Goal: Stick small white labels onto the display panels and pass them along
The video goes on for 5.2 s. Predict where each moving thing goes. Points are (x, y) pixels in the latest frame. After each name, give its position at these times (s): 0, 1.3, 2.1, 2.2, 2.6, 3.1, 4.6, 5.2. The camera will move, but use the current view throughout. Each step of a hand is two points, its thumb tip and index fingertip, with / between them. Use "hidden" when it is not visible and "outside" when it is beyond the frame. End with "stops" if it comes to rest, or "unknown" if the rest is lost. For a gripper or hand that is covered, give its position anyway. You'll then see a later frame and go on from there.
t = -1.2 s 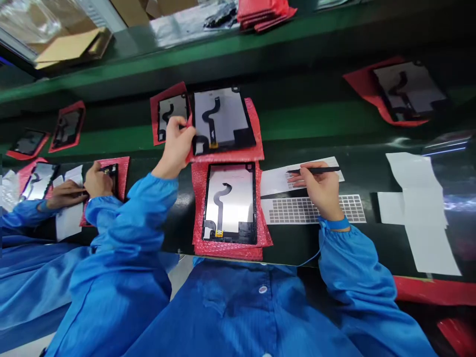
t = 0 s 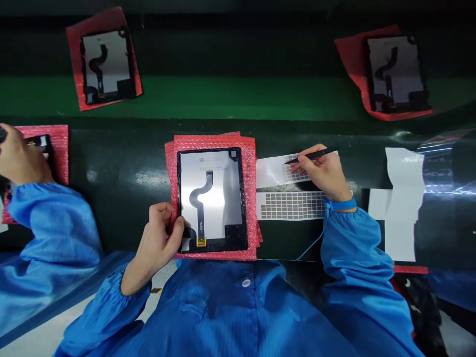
black tweezers: (311, 156) (197, 162) (195, 163) (195, 162) (298, 166) (292, 197) (269, 163) (269, 163)
right hand: (294, 156)/(300, 156) (184, 165)/(190, 165) (181, 167)/(188, 166) (182, 165)/(189, 165) (278, 165)/(281, 167) (274, 201)/(279, 200) (252, 169)/(257, 169) (252, 170)/(257, 169)

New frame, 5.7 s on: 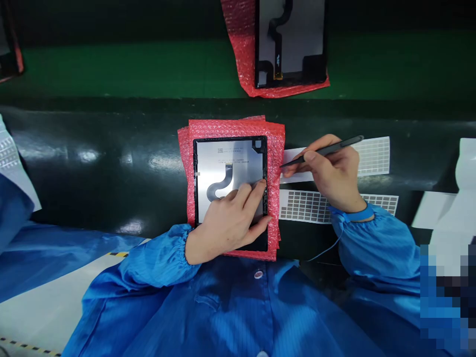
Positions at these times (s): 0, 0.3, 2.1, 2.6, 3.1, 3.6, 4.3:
black tweezers: (324, 152) (359, 154) (355, 153) (359, 153) (357, 161) (335, 187) (356, 154)
display panel on red bubble wrap: (231, 193) (231, 196) (71, 26) stops
display panel on red bubble wrap: (292, 40) (292, 40) hidden (236, 114) (237, 199) (239, 197) (238, 190)
left hand: (271, 216)/(267, 182) (219, 186)/(210, 186) unknown
right hand: (301, 153)/(305, 153) (335, 150)/(342, 151) (338, 146)/(335, 151) (341, 147)/(339, 151) (331, 158)/(335, 158) (310, 187)/(318, 186) (329, 152)/(341, 152)

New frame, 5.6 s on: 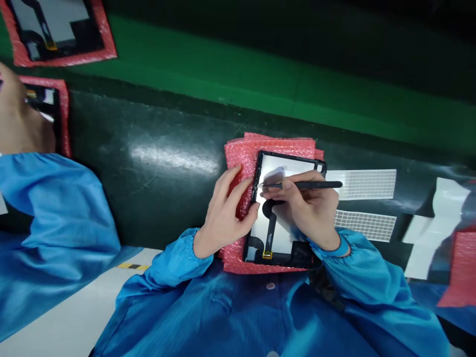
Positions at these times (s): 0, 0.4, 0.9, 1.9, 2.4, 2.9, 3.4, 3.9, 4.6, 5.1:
black tweezers: (303, 184) (300, 184) (300, 183) (346, 225) (345, 225) (374, 201) (364, 199) (365, 199) (375, 197) (387, 190)
left hand: (255, 203)/(255, 178) (255, 203)/(254, 181) (254, 203)/(261, 187) (257, 207)/(271, 190) (258, 206)/(268, 190) (318, 242)/(317, 220) (314, 236)/(316, 212) (314, 236)/(318, 211) (313, 234)/(317, 206) (250, 213)/(239, 214)
right hand: (282, 181)/(284, 182) (280, 182)/(284, 181) (278, 181)/(282, 181) (326, 226)/(331, 224) (326, 226)/(330, 225) (358, 204)/(352, 200) (347, 199)/(343, 197) (350, 199)/(344, 197) (360, 195)/(354, 194) (371, 184)/(370, 185)

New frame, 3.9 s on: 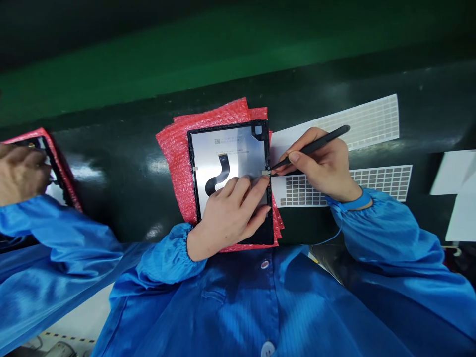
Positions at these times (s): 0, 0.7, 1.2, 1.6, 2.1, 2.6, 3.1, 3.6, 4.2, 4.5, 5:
black tweezers: (311, 148) (323, 141) (352, 126) (347, 125) (349, 124) (349, 125) (351, 124) (349, 127) (365, 120) (359, 123) (358, 123)
display panel on red bubble wrap: (231, 182) (231, 182) (236, 184) (241, 180) (236, 175) (240, 177) (199, 101) (210, 30) (160, 31) stops
left hand: (267, 207)/(266, 178) (268, 205)/(267, 172) (191, 195)/(188, 198) (180, 183)/(181, 187) (159, 168)/(167, 182) (197, 166)/(193, 143) (145, 45)/(127, 19) outside (194, 177)/(188, 148) (200, 189)/(192, 165) (199, 190)/(187, 162)
right hand: (286, 154)/(292, 153) (299, 145)/(303, 145) (325, 126)/(331, 126) (318, 126)/(327, 126) (328, 124)/(330, 125) (330, 123)/(328, 127) (333, 122)/(329, 130) (332, 123)/(327, 130) (330, 136)/(343, 126) stops

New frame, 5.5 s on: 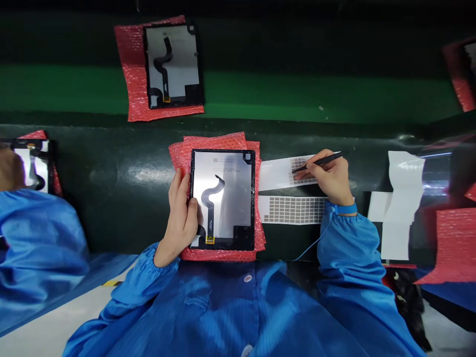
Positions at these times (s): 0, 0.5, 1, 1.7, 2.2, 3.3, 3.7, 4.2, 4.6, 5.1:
black tweezers: (318, 163) (265, 158) (211, 164) (210, 163) (210, 163) (221, 160) (309, 194) (294, 211) (292, 211) (294, 180)
left hand: (196, 200)/(191, 173) (188, 182)/(182, 154) (188, 182)/(184, 160) (189, 182)/(181, 174) (190, 183)/(181, 174) (191, 185)/(193, 177) (190, 189)/(199, 179) (238, 229)/(248, 216) (239, 227)/(246, 211) (248, 213)/(248, 195)
right hand: (300, 164)/(308, 164) (246, 159)/(253, 160) (196, 167)/(204, 166) (195, 167)/(201, 166) (195, 167)/(202, 166) (203, 161)/(211, 160) (287, 193)/(292, 189) (273, 217)/(279, 212) (272, 216)/(279, 213) (276, 183)/(280, 181)

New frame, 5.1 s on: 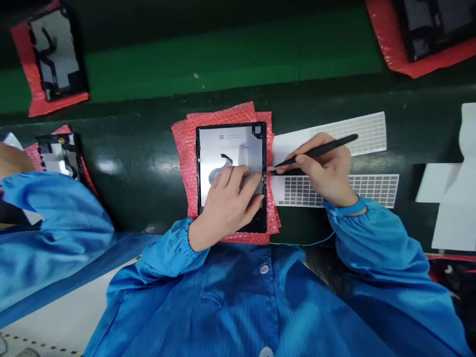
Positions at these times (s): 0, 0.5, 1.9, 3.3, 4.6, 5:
black tweezers: (316, 152) (300, 145) (301, 145) (337, 130) (336, 137) (350, 133)
display panel on red bubble wrap: (231, 178) (231, 178) (231, 178) (227, 185) outside outside
display panel on red bubble wrap: (439, 24) (439, 24) (439, 24) (439, 24) hidden (254, 68)
left hand: (260, 195)/(259, 174) (261, 193)/(261, 174) (261, 193)/(264, 168) (192, 172)/(188, 182) unknown
right hand: (292, 157)/(298, 155) (279, 149)/(284, 150) (277, 153)/(283, 151) (315, 133)/(323, 130) (319, 133)/(320, 138) (337, 128)/(336, 129)

